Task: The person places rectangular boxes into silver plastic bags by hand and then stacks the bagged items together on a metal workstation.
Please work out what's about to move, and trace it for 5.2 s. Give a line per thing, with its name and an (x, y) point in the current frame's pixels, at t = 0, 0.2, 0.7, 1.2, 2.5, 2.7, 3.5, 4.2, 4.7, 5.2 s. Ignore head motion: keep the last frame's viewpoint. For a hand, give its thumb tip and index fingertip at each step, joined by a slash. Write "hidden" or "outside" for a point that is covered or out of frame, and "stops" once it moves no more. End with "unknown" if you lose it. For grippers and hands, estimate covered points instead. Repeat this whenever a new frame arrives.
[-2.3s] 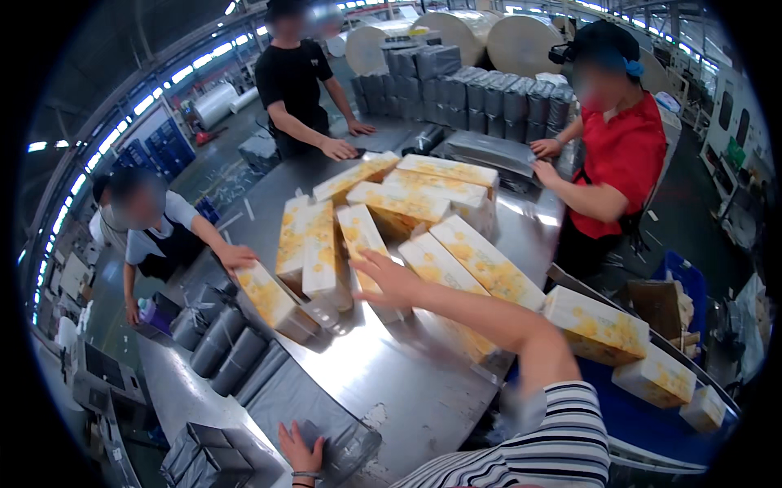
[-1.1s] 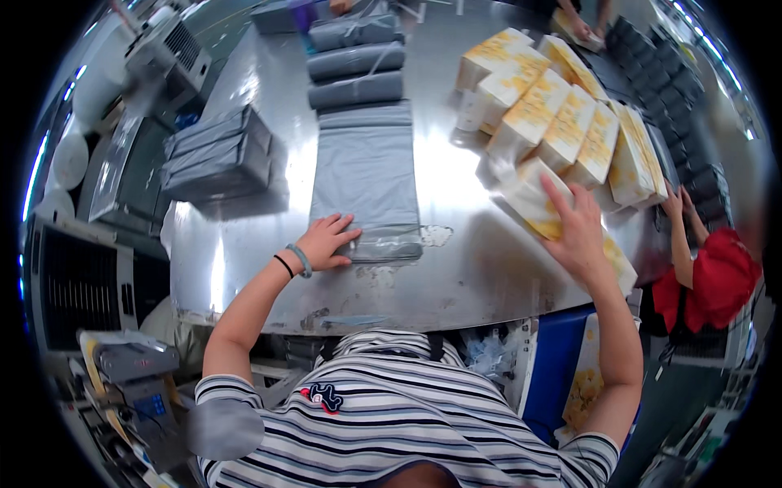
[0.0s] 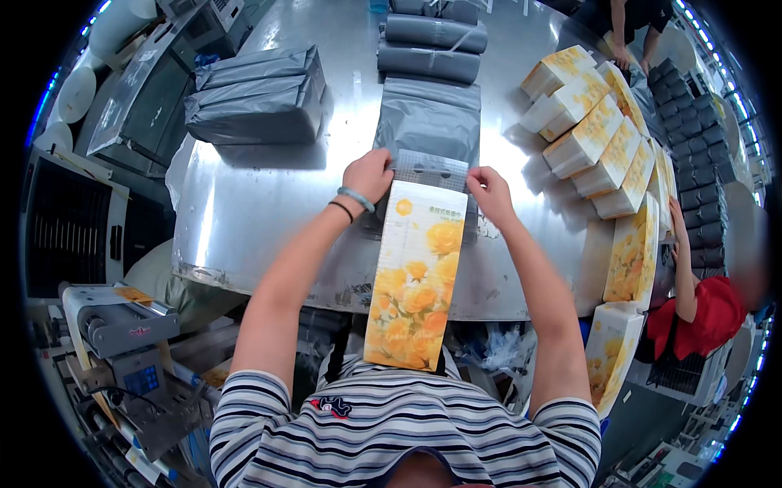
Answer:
silver plastic bag: (428, 134) (429, 143) (428, 181) (428, 178) (414, 164) (407, 161) (255, 122) stops
yellow floral tissue box: (611, 356) (611, 356) (611, 356) (611, 356) (611, 356) (611, 356) (555, 164) (406, 273) (405, 285) hidden
silver plastic bag: hidden hidden hidden hidden hidden hidden (431, 146) (431, 146) (430, 152) (432, 192)
left hand: (386, 176)/(386, 167) (381, 201)/(377, 186) (369, 263)/(355, 265) (365, 256)/(370, 263) (366, 187)/(356, 164) (386, 189)/(371, 143) (351, 171)/(360, 100) (368, 206)/(375, 177) (378, 204)/(376, 192) (373, 265)/(364, 266)
right hand: (471, 184)/(469, 181) (463, 217)/(467, 205) (463, 292)/(463, 295) (374, 247)/(377, 238) (464, 216)/(476, 201) (421, 213)/(430, 195) (563, 180)/(564, 112) (460, 214)/(463, 210) (459, 219)/(463, 211) (458, 301)/(458, 297)

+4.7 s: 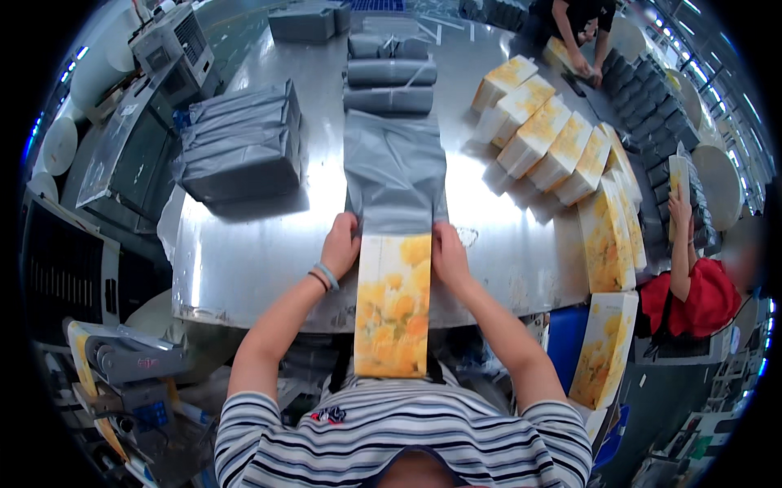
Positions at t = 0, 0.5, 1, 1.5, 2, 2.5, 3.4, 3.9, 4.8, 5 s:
silver plastic bag: (395, 174) (400, 208) (392, 203) (391, 210) (391, 198) (401, 187) stops
yellow floral tissue box: hidden hidden hidden hidden (545, 370) (540, 375) (519, 400) (547, 225) (551, 131) (551, 131)
yellow floral tissue box: hidden hidden hidden hidden (575, 265) (575, 265) (575, 265) (575, 265) (572, 193) (564, 172)
left hand: (359, 232)/(355, 222) (361, 287)/(353, 290) (358, 281)/(364, 286) (343, 255)/(362, 243) (346, 235)/(348, 244) (332, 217)/(334, 194) (520, 411)/(522, 378) (530, 228)/(517, 175) (499, 128)/(509, 108) (437, 134)/(442, 109)
right hand: (433, 234)/(435, 227) (444, 308)/(444, 306) (364, 274)/(367, 264) (483, 307)/(469, 295) (424, 243)/(425, 239) (511, 371)/(538, 350) (573, 372)/(591, 374) (571, 297)/(608, 294) (550, 185)/(556, 196) (536, 165)/(541, 169)

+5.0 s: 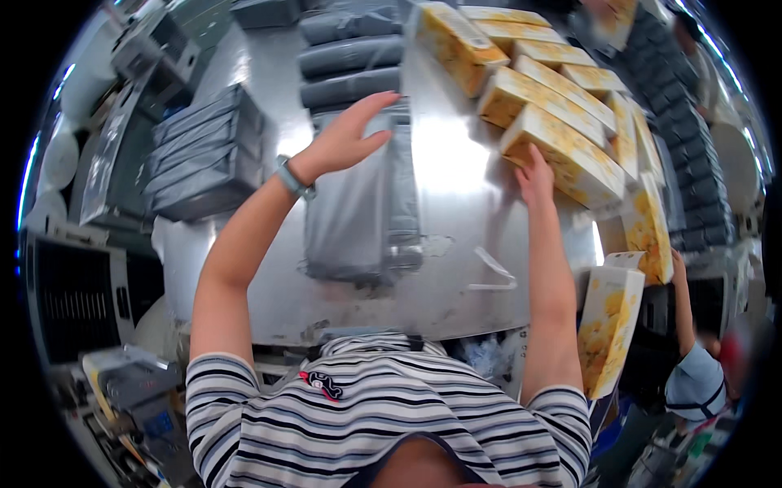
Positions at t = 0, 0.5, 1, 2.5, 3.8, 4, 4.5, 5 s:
silver plastic bag: (348, 207) (323, 230) (209, 213) (201, 218) stops
silver plastic bag: hidden hidden (354, 202) (357, 171) (370, 197) (366, 203) stops
left hand: (387, 136)/(393, 102) (303, 274)/(290, 217) (161, 235)/(169, 190) (320, 243)/(325, 229) (318, 291)/(323, 297) (313, 300)/(319, 300) (315, 281)/(327, 274) (325, 264)/(325, 258)
right hand: (527, 150)/(535, 152) (349, 275)/(356, 246) (402, 302)/(405, 285) (386, 223)/(391, 220) (319, 292)/(325, 276) (373, 300)/(372, 304) (425, 288)/(407, 281) (405, 269)/(410, 266)

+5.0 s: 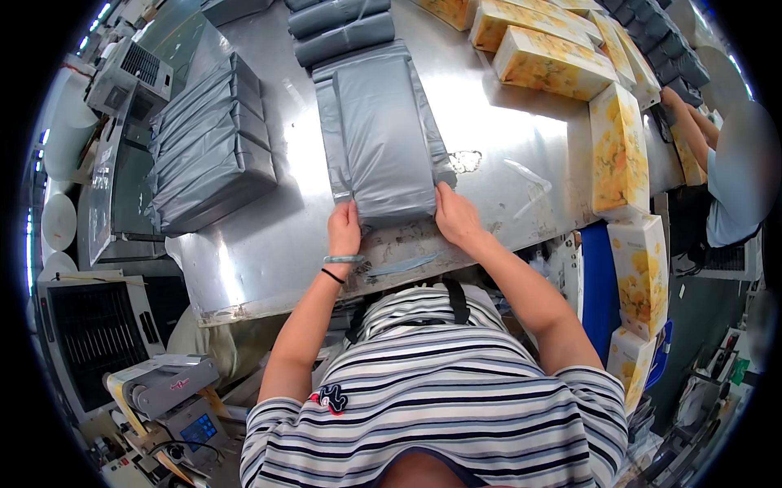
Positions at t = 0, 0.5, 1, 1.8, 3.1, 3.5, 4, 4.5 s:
silver plastic bag: (384, 140) (346, 175) (223, 217) (214, 226) stops
yellow floral tissue box: (638, 274) (638, 274) (630, 173) (399, 231) hidden hidden hidden hidden
silver plastic bag: hidden hidden (378, 126) (373, 103) (387, 135) (382, 138) (388, 146) (391, 158)
left hand: (351, 207)/(350, 201) (333, 229)/(301, 169) (197, 250)/(186, 198) (339, 204)/(334, 184) (352, 241)/(354, 247) (351, 252)/(357, 257) (347, 260)/(352, 267) (350, 223)/(359, 214)
right hand: (436, 193)/(439, 192) (402, 237)/(394, 215) (605, 172)/(616, 118) (434, 172)/(429, 167) (377, 232)/(379, 229) (381, 230)/(377, 223) (448, 267)/(446, 255) (467, 215)/(449, 213)

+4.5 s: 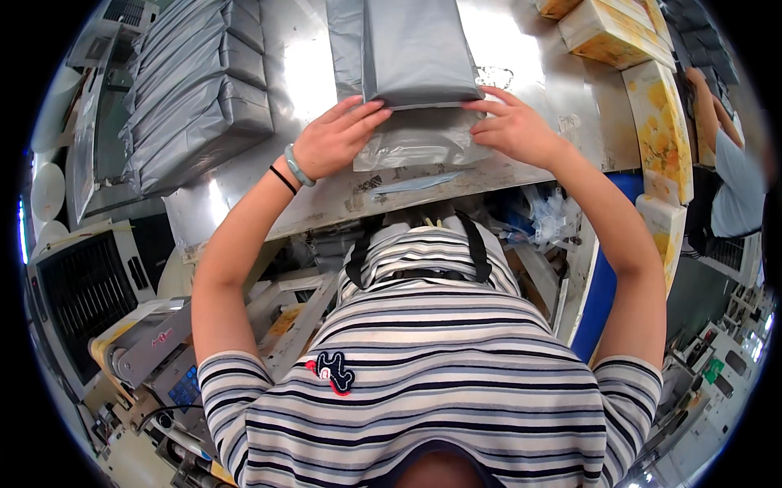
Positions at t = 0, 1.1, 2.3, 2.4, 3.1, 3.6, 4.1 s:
silver plastic bag: (419, 61) (250, 205) (198, 64) stops
yellow floral tissue box: (660, 128) (660, 128) (552, 101) (463, 51) (426, 170) (436, 217) hidden
silver plastic bag: hidden (375, 28) (375, 28) (375, 28) (389, 15) (409, 102) (396, 76)
left hand: (361, 134)/(373, 123) (204, 234)/(201, 184) (410, 120)/(413, 67) (420, 73)/(398, 32) (355, 77)/(356, 61) (365, 204)/(363, 202) (346, 169)/(351, 174)
right hand: (497, 137)/(477, 132) (327, 210)/(327, 219) (579, 98)/(581, 58) (504, 36)/(495, 26) (448, 45)/(446, 43) (475, 174)/(469, 171) (570, 182)/(573, 177)

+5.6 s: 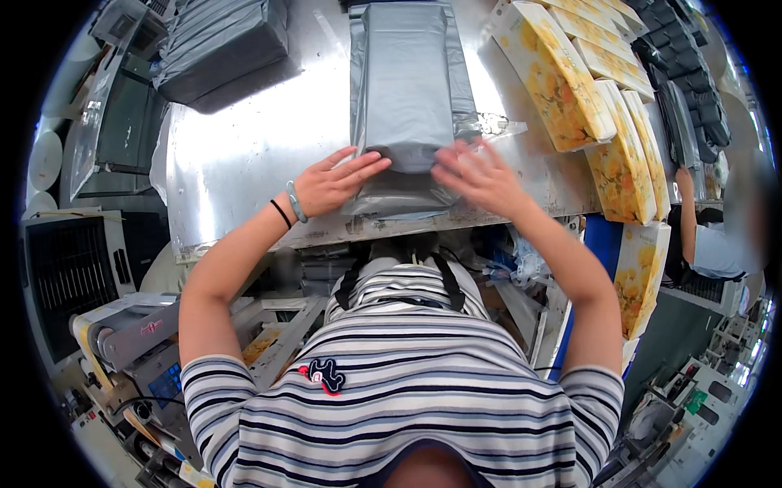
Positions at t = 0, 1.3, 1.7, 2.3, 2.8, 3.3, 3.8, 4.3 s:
silver plastic bag: (407, 100) (220, 93) (221, 83) stops
yellow floral tissue box: (556, 76) (551, 53) (514, 72) (403, 178) (416, 187) hidden hidden hidden
silver plastic bag: hidden (404, 63) (404, 63) (405, 40) (392, 44) (403, 79) stops
left hand: (347, 178)/(376, 172) (181, 129)/(201, 71) (324, 74)/(318, 35) (355, 108)/(360, 80) (366, 117)/(360, 111) (362, 174)/(360, 186) (359, 186)/(366, 187) (353, 160)/(368, 148)
right hand: (472, 182)/(456, 173) (506, 85)/(515, 57) (532, 65)/(546, 46) (450, 109)/(448, 101) (449, 106)/(449, 103) (473, 200)/(475, 203) (379, 167)/(380, 162) (474, 166)/(459, 147)

